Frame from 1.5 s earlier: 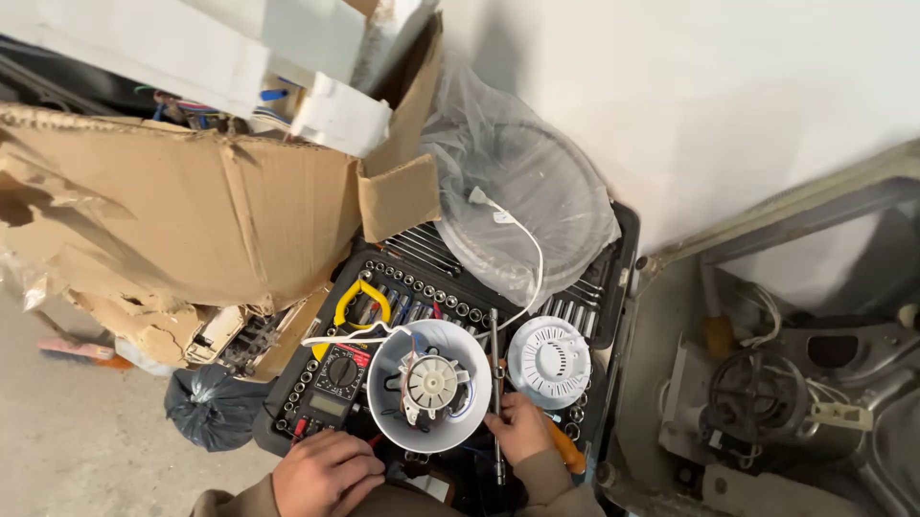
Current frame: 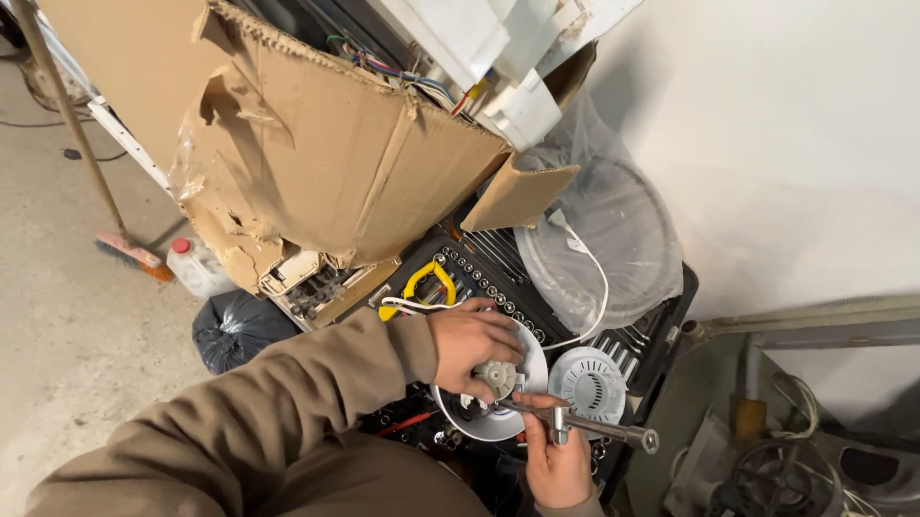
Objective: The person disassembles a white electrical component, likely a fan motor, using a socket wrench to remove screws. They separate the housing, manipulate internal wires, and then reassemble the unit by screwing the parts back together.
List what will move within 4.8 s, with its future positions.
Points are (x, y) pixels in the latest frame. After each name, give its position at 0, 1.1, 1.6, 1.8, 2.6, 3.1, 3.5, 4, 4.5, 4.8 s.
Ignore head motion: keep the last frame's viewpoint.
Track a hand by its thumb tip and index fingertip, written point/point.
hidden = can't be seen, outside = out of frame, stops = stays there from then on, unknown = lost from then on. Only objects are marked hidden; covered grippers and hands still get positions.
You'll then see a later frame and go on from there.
right hand: (528, 413)/(529, 398) (528, 416)/(535, 401) (522, 416)/(535, 394) (527, 417)/(537, 403) (513, 411)/(536, 408) (536, 421)/(548, 389) (510, 418)/(536, 409) (514, 419)/(527, 408) (530, 417)/(528, 399) (511, 414)/(539, 405)

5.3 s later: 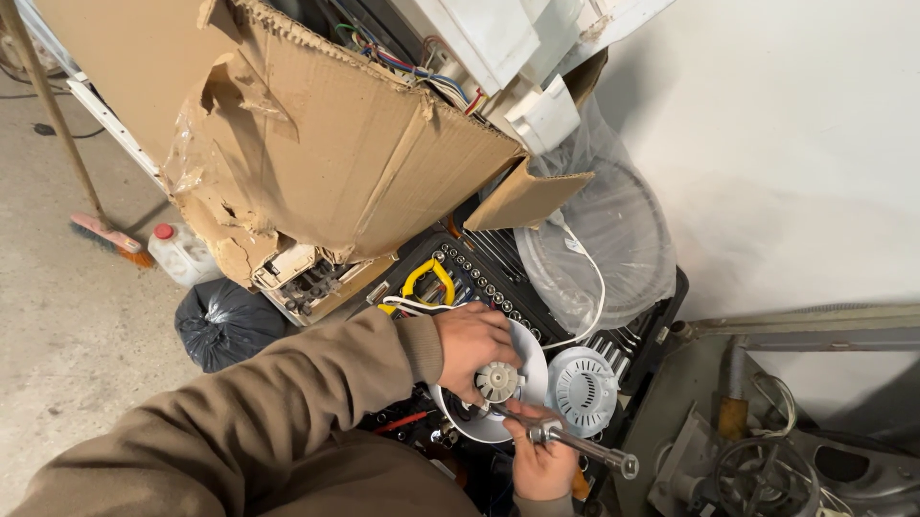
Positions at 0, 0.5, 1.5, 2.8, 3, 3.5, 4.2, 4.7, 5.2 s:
metal T-handle socket wrench: (561, 435) (562, 424) (559, 425) (607, 452) (569, 431) (541, 430) (543, 440) (545, 426) (546, 411)
left hand: (472, 405)/(512, 367) (468, 408)/(511, 369) (468, 409)/(512, 371) (472, 401)/(484, 357) (469, 411)/(494, 344) (474, 374)/(490, 318) (469, 383)/(487, 319) (480, 393)/(487, 318) (481, 371)/(493, 359)
right hand: (507, 425)/(519, 413) (522, 422)/(531, 393) (522, 425)/(551, 388) (591, 440)/(597, 426) (560, 424)/(566, 411) (534, 423)/(537, 410) (553, 449)/(555, 431) (538, 431)/(554, 412) (537, 408)/(553, 387)

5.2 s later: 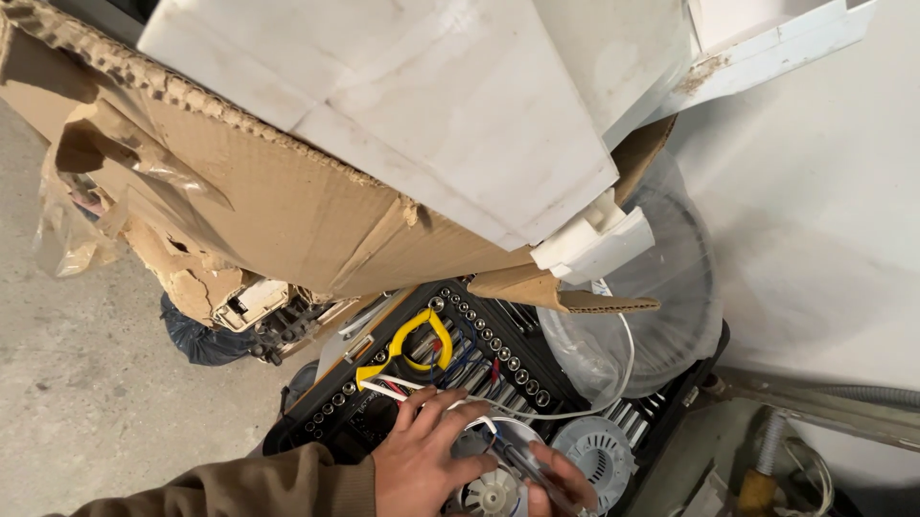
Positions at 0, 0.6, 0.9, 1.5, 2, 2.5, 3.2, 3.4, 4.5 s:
right hand: (534, 479)/(556, 455) (542, 473)/(562, 454) (518, 474)/(550, 469) (523, 469)/(549, 469) (527, 473)/(553, 472) (516, 473)/(550, 473) (530, 491)/(556, 479) (536, 480)/(553, 466) (548, 488)/(546, 467)

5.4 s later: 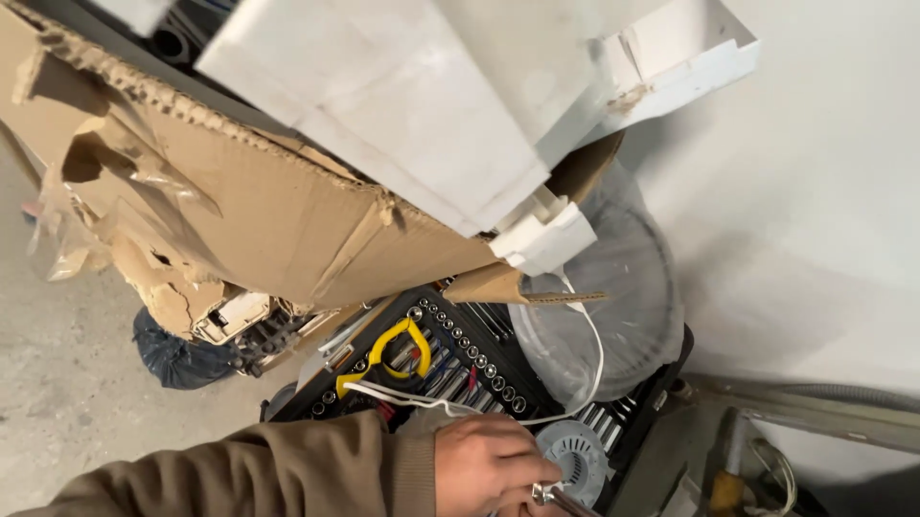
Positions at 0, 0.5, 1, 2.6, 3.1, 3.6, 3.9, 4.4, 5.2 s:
metal T-handle socket wrench: (555, 497) (551, 495) (555, 497) outside (653, 514) (519, 510) (528, 515) (510, 504) (507, 503)
white motor housing with cord: (443, 438) (443, 438) (443, 438) (443, 438) (443, 438) outside outside (437, 510) (443, 503)
left hand: (524, 505)/(552, 476) (519, 484)/(536, 469) (503, 459)/(526, 423) unknown

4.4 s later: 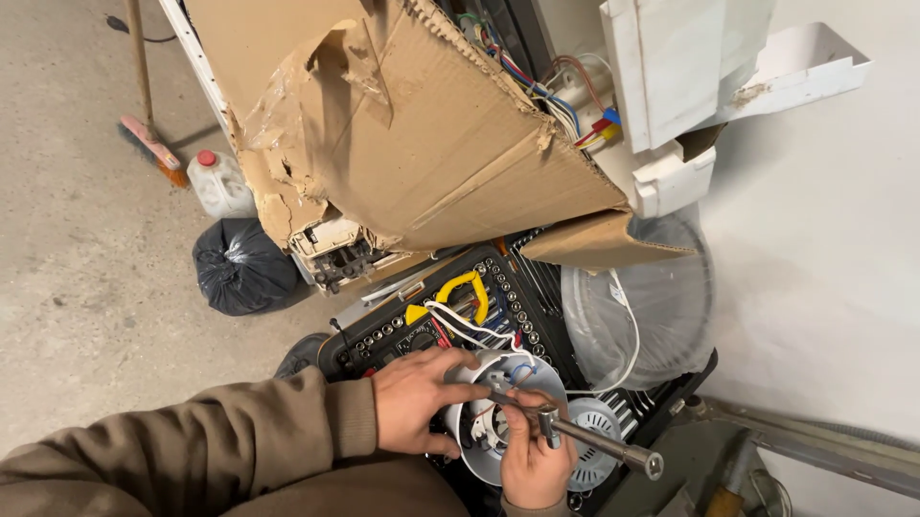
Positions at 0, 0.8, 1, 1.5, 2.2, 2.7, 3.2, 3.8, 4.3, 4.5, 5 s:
metal T-handle socket wrench: (563, 427) (562, 424) (562, 425) (557, 427) (569, 426) (539, 433) (531, 439) (494, 437) (465, 430) (496, 442) (477, 437)
left hand: (451, 458)/(486, 395) (450, 456)/(483, 394) (450, 455)/(483, 395) (517, 441)/(542, 383) (561, 444)/(604, 435) (549, 477)/(585, 453) (541, 455)/(564, 448) (529, 455)/(539, 432) (472, 458)/(498, 426) (500, 461)/(517, 429) (488, 452)/(501, 420)
right hand: (512, 407)/(519, 396) (511, 404)/(520, 393) (512, 404)/(521, 394) (506, 408)/(523, 394) (510, 414)/(513, 392) (491, 398)/(502, 383) (490, 409)/(497, 390) (468, 417)/(482, 393) (469, 413)/(487, 403) (476, 436)/(508, 407) (556, 474)/(568, 479)

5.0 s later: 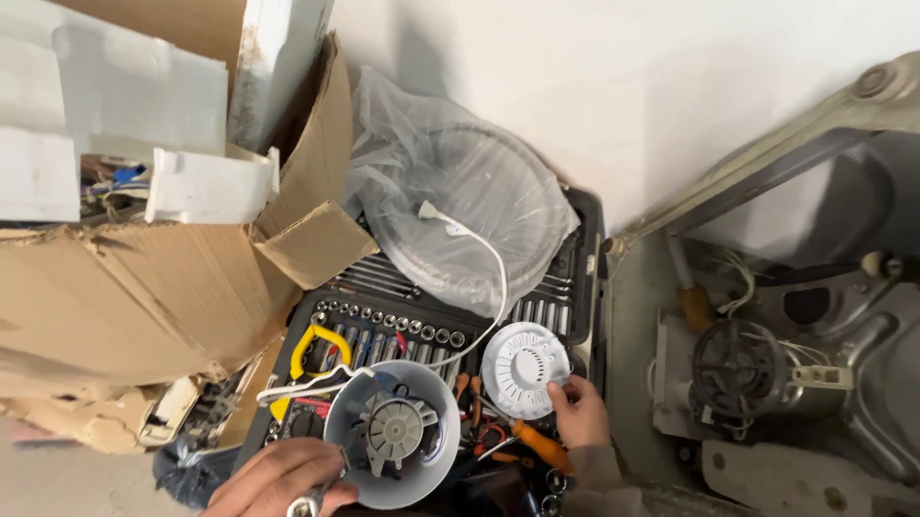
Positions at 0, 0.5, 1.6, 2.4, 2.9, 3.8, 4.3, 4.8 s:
metal T-handle socket wrench: (318, 491) (318, 482) (318, 483) (313, 476) (328, 473) (316, 463) stops
white round vented cover: (525, 369) (527, 366) (561, 379) (507, 417) (440, 428) (477, 434) (551, 446) (510, 463)
left hand: (351, 488)/(331, 457) (346, 490)/(340, 455) (352, 482)/(331, 453) (346, 479)/(327, 448) (352, 479)/(339, 443) (337, 485)/(322, 444) (330, 477)/(320, 437) (337, 475)/(324, 432)
right hand: (552, 386)/(570, 377) (562, 388)/(581, 379) (602, 408)/(591, 381) (502, 481)/(516, 462) (449, 493)/(460, 478) (522, 409)/(509, 388) (568, 480)/(563, 451) (537, 487)/(551, 445)

